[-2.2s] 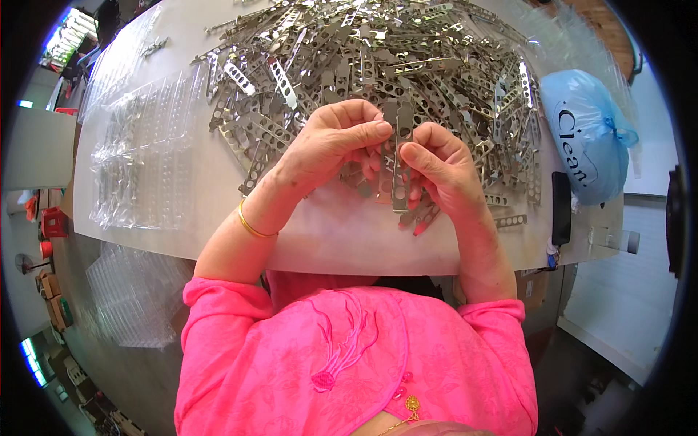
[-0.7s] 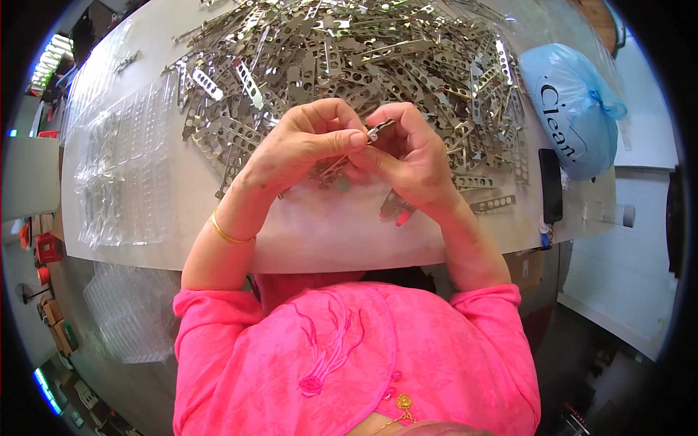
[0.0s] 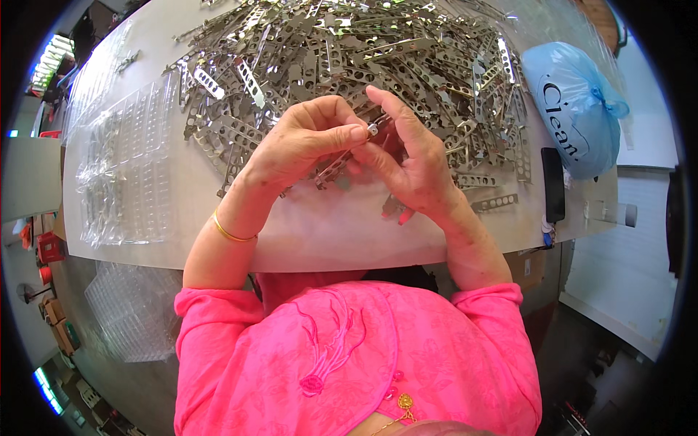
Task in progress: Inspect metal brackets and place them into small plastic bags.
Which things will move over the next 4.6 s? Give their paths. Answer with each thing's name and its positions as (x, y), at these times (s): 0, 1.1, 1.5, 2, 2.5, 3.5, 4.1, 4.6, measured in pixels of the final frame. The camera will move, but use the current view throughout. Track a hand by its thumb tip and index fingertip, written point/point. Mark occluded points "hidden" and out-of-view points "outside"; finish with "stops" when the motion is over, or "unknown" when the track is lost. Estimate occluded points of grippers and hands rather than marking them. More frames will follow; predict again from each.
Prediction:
perforated metal bracket: (353, 150) (355, 140) (355, 139) (353, 139) (356, 152) (365, 146) (376, 125) (382, 122)
left hand: (361, 128)/(359, 133) (356, 109)/(369, 112) (353, 106)/(376, 112) (353, 109)/(375, 119) (362, 126)/(377, 137) (380, 152)/(382, 136) (366, 148)/(374, 131) (368, 147)/(374, 111)
right hand: (360, 154)/(377, 94) (346, 193)/(388, 81) (347, 197)/(383, 81) (348, 191)/(379, 81) (387, 141)/(389, 81) (394, 124)/(385, 115) (406, 114)/(401, 96) (414, 110)/(406, 97)

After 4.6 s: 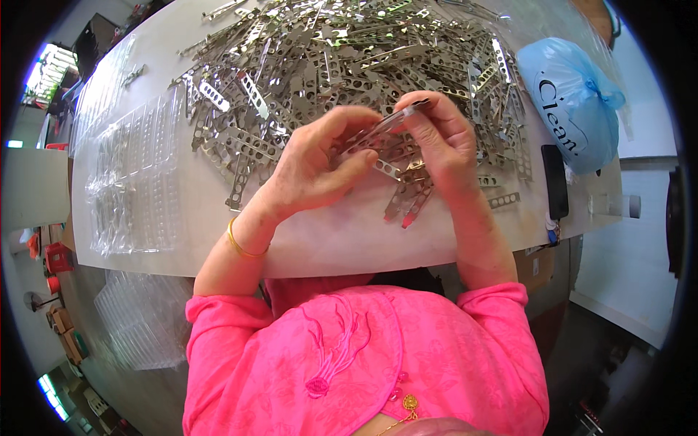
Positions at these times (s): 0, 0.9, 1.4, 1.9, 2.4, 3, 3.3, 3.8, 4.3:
perforated metal bracket: (382, 128) (408, 111) (405, 113) (400, 115) (395, 116) (391, 119) (385, 119) (389, 120) (390, 112)
left hand: (369, 153)/(374, 118) (356, 128)/(366, 121) (354, 126)/(362, 122) (349, 121)/(358, 121) (343, 114)/(353, 117) (341, 110)/(351, 116) (341, 111)/(351, 117) (343, 116)/(353, 120) (355, 129)/(359, 119)
right hand: (411, 114)/(403, 103) (446, 98)/(432, 86) (441, 96)/(431, 68) (441, 100)/(430, 87) (438, 101)/(424, 99) (425, 113)/(410, 117) (425, 111)/(403, 111) (422, 107)/(403, 102) (412, 119)/(424, 73)

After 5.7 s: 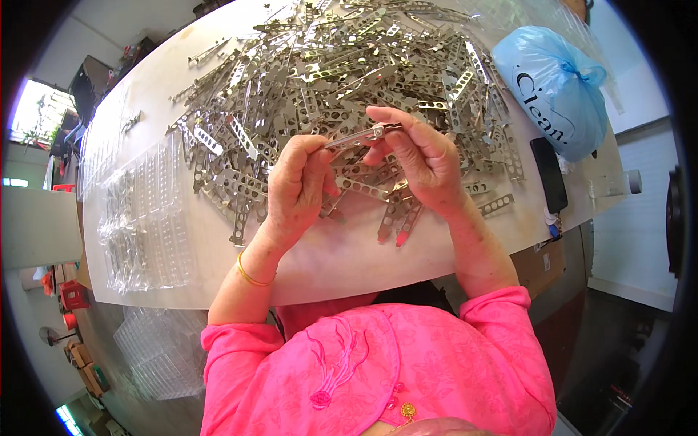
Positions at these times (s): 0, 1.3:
perforated metal bracket: (358, 137) (351, 161)
left hand: (324, 156)/(330, 146) (343, 172)/(346, 155)
right hand: (391, 136)/(375, 112) (365, 161)/(358, 151)

